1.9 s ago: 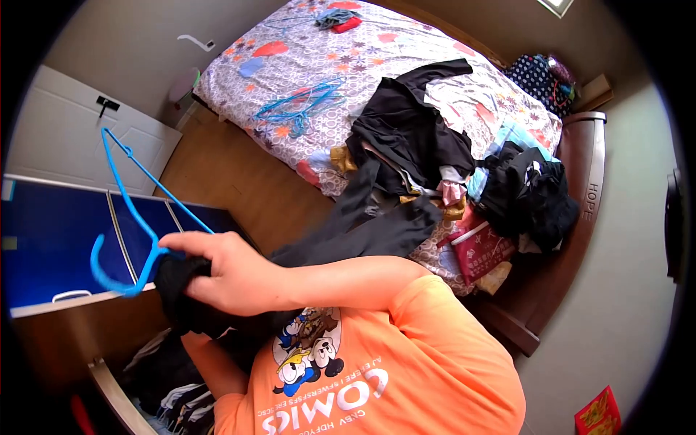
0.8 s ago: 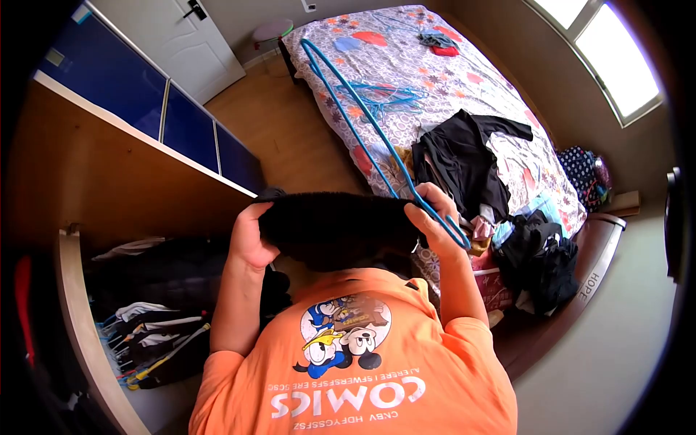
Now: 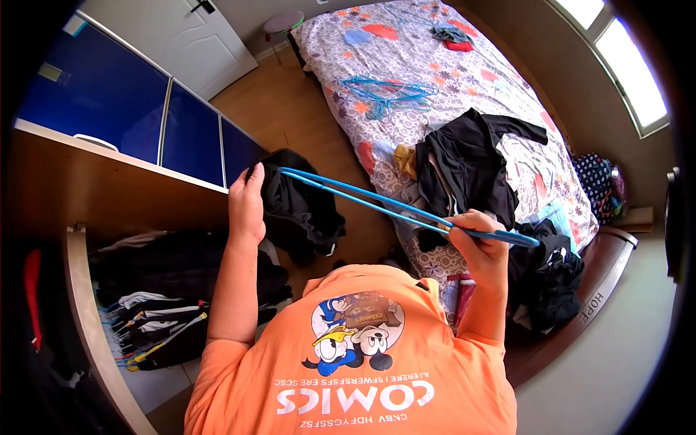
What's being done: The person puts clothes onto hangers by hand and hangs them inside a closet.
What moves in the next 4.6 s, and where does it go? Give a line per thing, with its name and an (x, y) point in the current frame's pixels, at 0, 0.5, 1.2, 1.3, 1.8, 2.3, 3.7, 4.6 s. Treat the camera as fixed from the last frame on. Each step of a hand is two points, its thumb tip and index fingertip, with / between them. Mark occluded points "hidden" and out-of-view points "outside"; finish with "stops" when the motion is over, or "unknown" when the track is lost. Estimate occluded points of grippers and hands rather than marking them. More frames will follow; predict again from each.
black pants: (299, 217) (333, 207) (355, 204) (349, 201) (345, 204) (347, 199) (299, 208) (296, 212)
blue plastic hanger: (397, 207) (393, 206) (413, 130) (386, 105) (348, 138) (344, 173) (292, 168) (277, 179)
left hand: (257, 160)/(269, 163) (311, 180)/(305, 171) (319, 166)/(305, 161) (312, 158)/(297, 155) (276, 184)/(274, 164) (270, 203)/(270, 191) (202, 199)/(202, 195) (203, 242)/(191, 228)
right hand: (449, 231)/(451, 224) (392, 209)/(397, 202) (435, 160)/(453, 144) (396, 201)/(408, 188) (407, 203)/(418, 190) (403, 199)/(399, 169) (385, 172)/(395, 155) (409, 142)/(403, 132)

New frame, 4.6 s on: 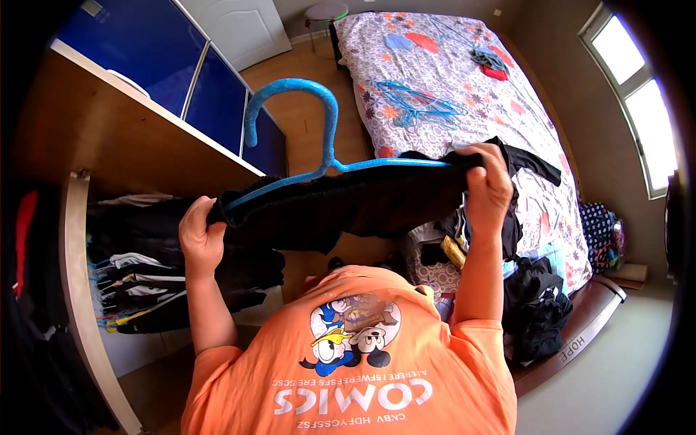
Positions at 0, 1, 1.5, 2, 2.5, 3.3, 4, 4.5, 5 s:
black pants: (343, 207) (297, 209) (291, 218) (285, 224) (258, 213) (247, 229) (244, 225) (271, 207) (277, 211)
blue plastic hanger: (329, 169) (254, 167) (275, 186) (273, 192) (218, 190) (212, 202) (195, 206) (261, 141) (321, 112)
left hand: (229, 218)/(218, 200) (182, 240)/(167, 230) (185, 248)/(171, 238) (187, 251)/(175, 243) (168, 265)/(156, 257) (166, 277)/(153, 268) (155, 272)/(143, 265) (189, 251)/(174, 223) (180, 242)/(169, 232)
right hand: (462, 164)/(456, 153) (406, 157)/(401, 164) (372, 212)/(370, 214) (364, 212)/(363, 207) (357, 164)/(359, 125) (364, 147)/(353, 130) (338, 146)/(337, 123) (393, 135)/(397, 126) (430, 136)/(433, 123)

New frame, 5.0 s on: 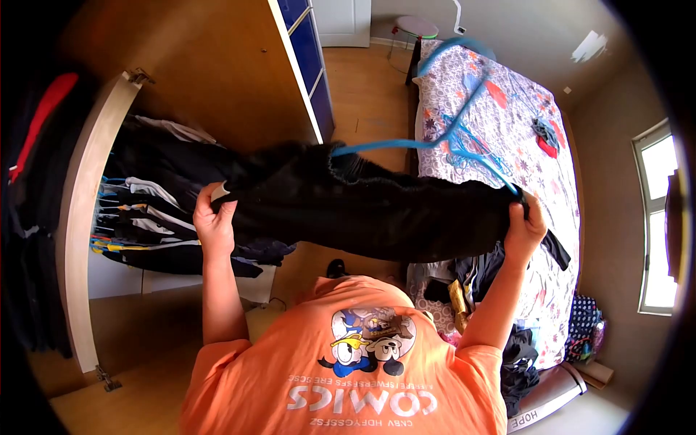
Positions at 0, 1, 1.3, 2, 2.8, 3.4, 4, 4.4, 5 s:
black pants: (364, 212) (378, 185) (383, 187) (385, 202) (402, 226) (400, 225) (403, 225) (393, 211) (422, 237)
blue plastic hanger: (446, 142) (496, 119) (494, 124) (479, 137) (430, 136) (430, 133) (427, 144) (423, 131) (345, 148)
left hand: (233, 198)/(222, 183) (263, 182)/(251, 179) (264, 178)/(256, 176) (341, 251)/(341, 235) (334, 216)/(349, 207) (333, 222)/(338, 209) (333, 207)/(338, 201) (347, 266)/(341, 266) (420, 220)/(431, 206)
right hand: (510, 201)/(516, 192) (532, 205)/(531, 192) (533, 212)/(533, 198) (530, 220)/(531, 207) (518, 219)/(519, 208) (514, 215)/(515, 205) (514, 223)/(517, 211) (514, 217)/(517, 208) (486, 219)/(489, 212)

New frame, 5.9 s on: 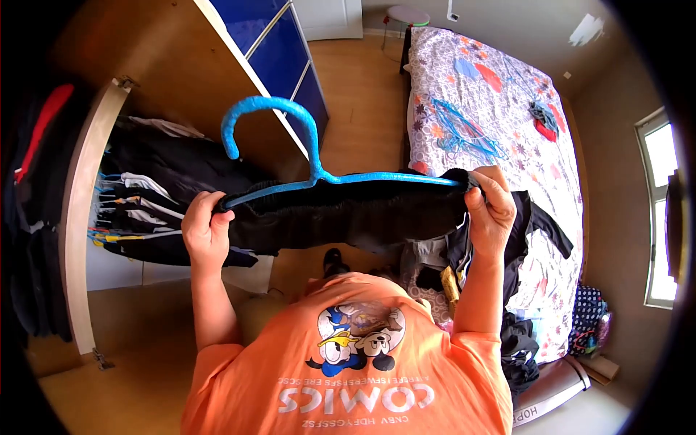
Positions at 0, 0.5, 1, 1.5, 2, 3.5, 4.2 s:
black pants: (343, 215) (318, 238) (291, 246) (222, 253) (175, 281) (145, 274) (153, 264)
blue plastic hanger: (318, 177) (299, 190) (279, 200) (220, 219) (159, 265) hidden hidden
left hand: (233, 207)/(221, 194) (213, 246)/(204, 234) (195, 259)/(184, 233) (159, 274)/(155, 267) (136, 304)/(131, 297) (90, 249)/(87, 249) (113, 242)/(106, 241)
right hand: (465, 187)/(466, 176) (417, 189)/(416, 168) (394, 190)/(408, 166) (297, 208)/(307, 178) (218, 248)/(212, 238) (110, 254)/(115, 246) (163, 262)/(158, 248)

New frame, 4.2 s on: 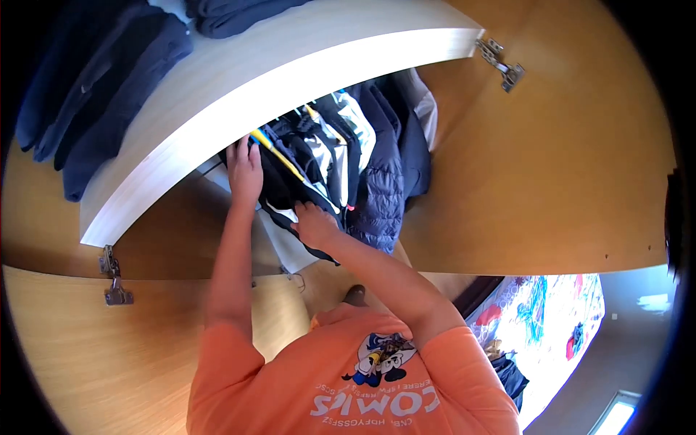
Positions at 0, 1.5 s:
left hand: (259, 145)/(247, 132) (454, 388)/(463, 382)
right hand: (293, 225)/(298, 203) (452, 408)/(453, 405)

